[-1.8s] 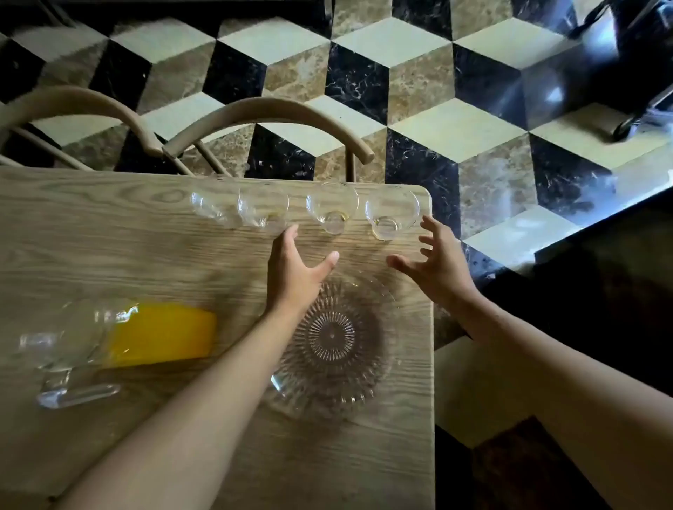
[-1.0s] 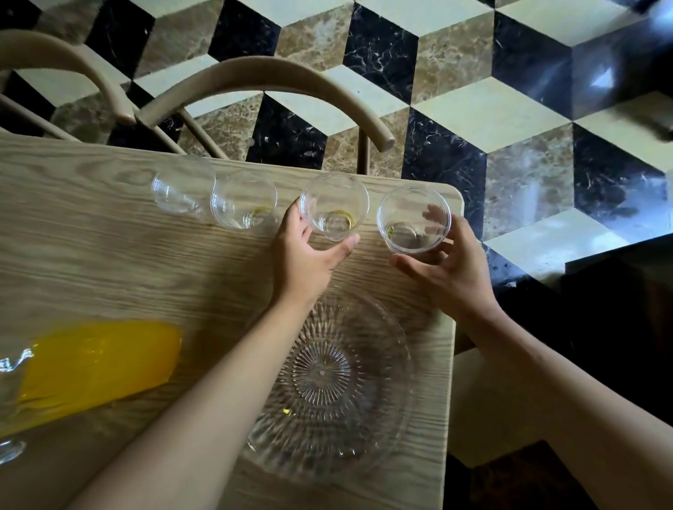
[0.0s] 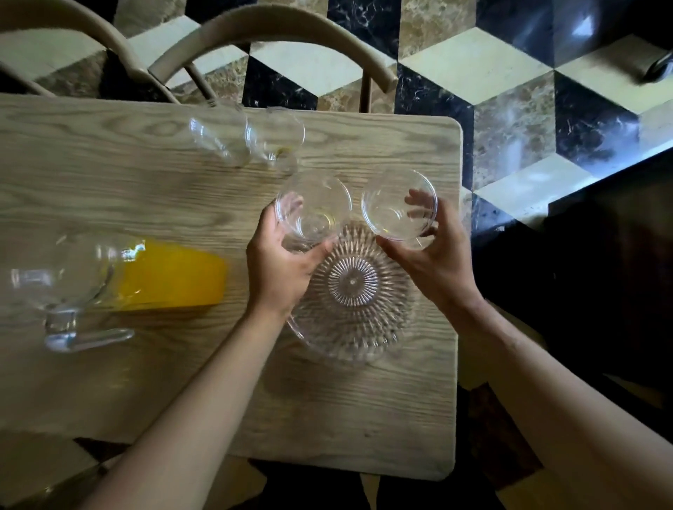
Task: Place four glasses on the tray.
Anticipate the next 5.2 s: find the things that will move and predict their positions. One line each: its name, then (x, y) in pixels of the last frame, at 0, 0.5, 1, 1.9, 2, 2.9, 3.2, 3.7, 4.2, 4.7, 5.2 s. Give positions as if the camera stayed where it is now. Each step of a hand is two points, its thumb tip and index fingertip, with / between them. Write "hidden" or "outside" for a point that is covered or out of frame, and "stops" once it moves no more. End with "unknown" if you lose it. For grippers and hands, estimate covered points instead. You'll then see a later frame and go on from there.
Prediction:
clear plastic cup: (397, 209) (383, 258) (385, 253) stops
clear plastic cup: (313, 209) (314, 247) (321, 246) stops
clear plastic cup: (277, 138) (277, 138) (277, 138) (277, 138) (277, 138) (277, 138) (277, 138) (277, 138) (277, 138) (293, 143) (284, 136)
left hand: (336, 240)/(292, 200) (332, 275)/(300, 231) (337, 271)/(307, 230) (336, 284)/(288, 224) (332, 292)/(286, 226) (249, 467)/(186, 360) outside outside (176, 178)/(154, 115) (222, 173)/(210, 118) (232, 164)/(227, 118)
right hand: (378, 238)/(412, 194) (367, 286)/(401, 244) (372, 283)/(400, 239) (370, 291)/(405, 244) (371, 295)/(414, 244) (344, 391)/(423, 291) (242, 408)/(327, 257) (173, 225)/(261, 107) (279, 187)/(322, 125) (311, 184)/(299, 132) (280, 170)/(276, 123)

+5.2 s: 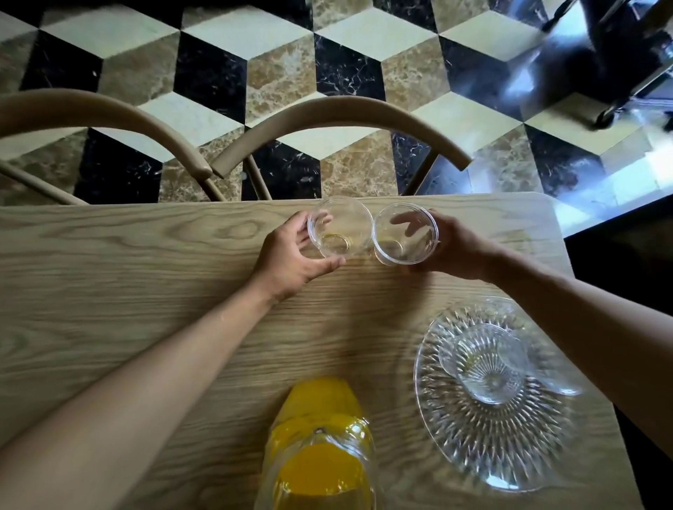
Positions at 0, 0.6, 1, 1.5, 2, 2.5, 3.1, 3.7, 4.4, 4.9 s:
clear plastic cup: (403, 236) (476, 206) outside outside outside (585, 452) (570, 435) (571, 432) (566, 430) (564, 431)
clear plastic cup: (339, 229) (353, 178) (580, 239) outside outside (505, 460) (497, 446) (486, 433) (483, 429) (499, 445)
left hand: (341, 269)/(324, 217) (354, 245)/(328, 168) (531, 353)/(452, 193) outside outside/(513, 497) (513, 492)/(466, 432) (506, 477)/(461, 419) (490, 466)/(452, 412) (488, 469)/(440, 410) (498, 484)/(439, 421)
right hand: (402, 273)/(390, 222) (478, 262)/(458, 201) outside/(662, 256) outside outside/(659, 475) (564, 487)/(577, 424) (553, 470)/(563, 411) (550, 467)/(562, 408) (545, 464)/(555, 405) (549, 465)/(566, 405)

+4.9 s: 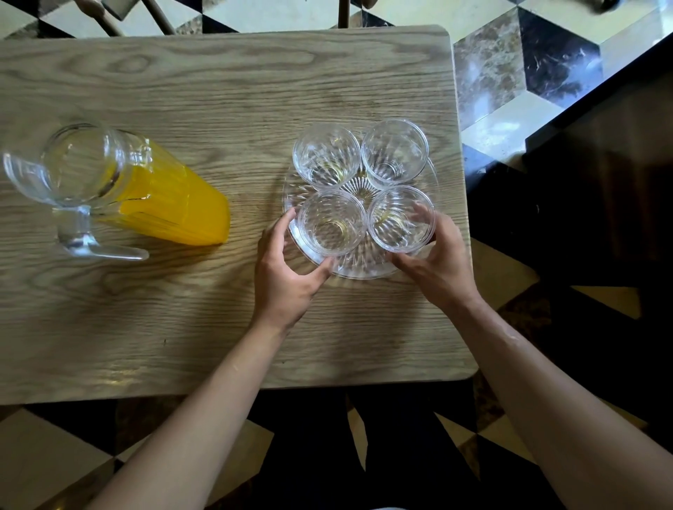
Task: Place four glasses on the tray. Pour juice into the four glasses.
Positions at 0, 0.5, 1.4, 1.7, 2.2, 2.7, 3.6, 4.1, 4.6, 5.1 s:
clear pitcher of orange juice: (136, 187) (136, 187) (136, 187) (136, 187) (136, 187) (136, 187) (150, 181) (155, 203) (288, 317) (475, 347)
left hand: (333, 258)/(292, 213) (332, 291)/(276, 236) (262, 409)/(204, 355) (185, 384)/(142, 337) (130, 291)/(101, 240) (162, 253)/(120, 167) (168, 240)/(168, 189) (191, 271)/(168, 213) (328, 366)/(284, 305) (482, 395)/(420, 311)
right hand: (390, 256)/(414, 210) (414, 285)/(456, 222) (332, 375)/(349, 293) (256, 349)/(278, 271) (96, 286)/(130, 239) (93, 253)/(101, 238) (103, 247)/(100, 248) (137, 252)/(117, 273) (331, 367)/(320, 418) (630, 420)/(599, 457)

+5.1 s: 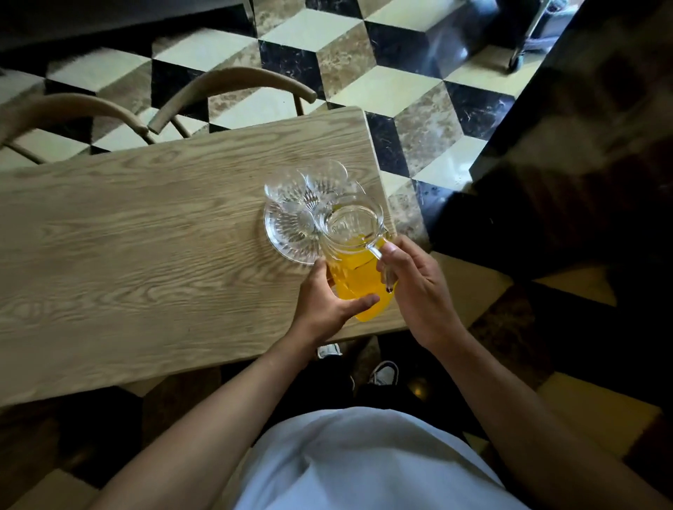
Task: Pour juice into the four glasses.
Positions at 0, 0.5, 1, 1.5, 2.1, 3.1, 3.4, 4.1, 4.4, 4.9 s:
clear pitcher of orange juice: (355, 259) (373, 239) (384, 234) (389, 236) (391, 227) (387, 233) (385, 231) (387, 233) (387, 230) (385, 228)
left hand: (379, 299)/(343, 262) (386, 280)/(363, 249) (409, 264)/(382, 250) (414, 257)/(392, 252) (414, 247)/(399, 247) (412, 247)/(401, 241) (410, 243)/(393, 234) (409, 240)/(396, 234) (409, 239)/(399, 234) (410, 227)/(404, 235)
right hand: (385, 246)/(384, 269) (391, 221)/(391, 241) (396, 208)/(396, 232) (385, 201)/(392, 224) (375, 188)/(386, 210) (360, 193)/(375, 212) (355, 189)/(372, 209) (352, 190)/(372, 209) stops

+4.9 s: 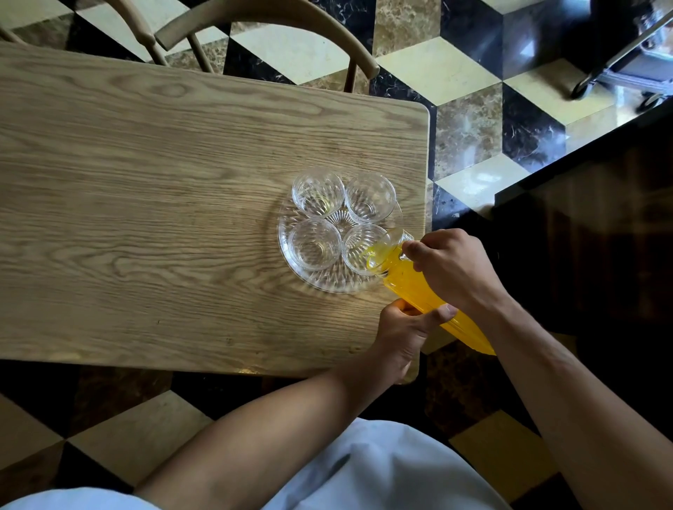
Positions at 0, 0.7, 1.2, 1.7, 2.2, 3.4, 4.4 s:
clear pitcher of orange juice: (429, 294) (431, 294) (432, 297) (436, 298) (437, 301) (446, 271) (464, 214)
left hand: (465, 314)/(444, 303) (470, 315)/(450, 303) (472, 319)/(450, 307) (478, 320)/(456, 307) (479, 325)/(458, 308) (466, 286)/(441, 284) (484, 217)/(451, 243)
right hand: (404, 240)/(419, 266) (406, 237)/(419, 266) (406, 238)/(416, 269) (410, 235)/(421, 266) (408, 240)/(419, 268) (435, 215)/(443, 243) (437, 165)/(456, 188)

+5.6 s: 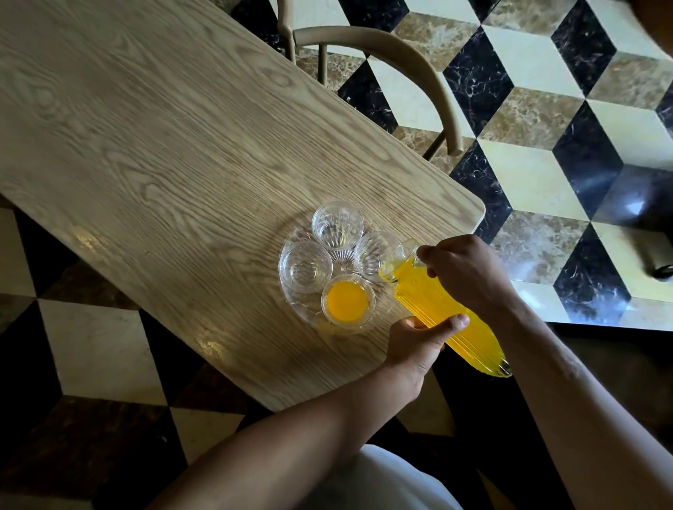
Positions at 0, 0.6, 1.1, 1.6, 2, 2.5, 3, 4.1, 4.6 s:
clear pitcher of orange juice: (442, 308) (439, 308) (439, 305) (440, 309) (440, 310) (440, 310) (441, 311) (440, 306) (427, 287)
left hand: (472, 317)/(426, 333) (469, 317)/(428, 334) (472, 318)/(431, 333) (472, 323)/(433, 335) (474, 323)/(436, 334) (474, 322)/(427, 334) (473, 324)/(426, 338) (470, 320)/(418, 330) (455, 298)/(409, 313)
right hand: (422, 247)/(431, 274) (415, 247)/(427, 274) (416, 242)/(431, 267) (415, 246)/(428, 270) (413, 246)/(427, 272) (418, 244)/(431, 271) (421, 247)/(429, 271) (426, 245)/(437, 274) (407, 217)/(415, 249)

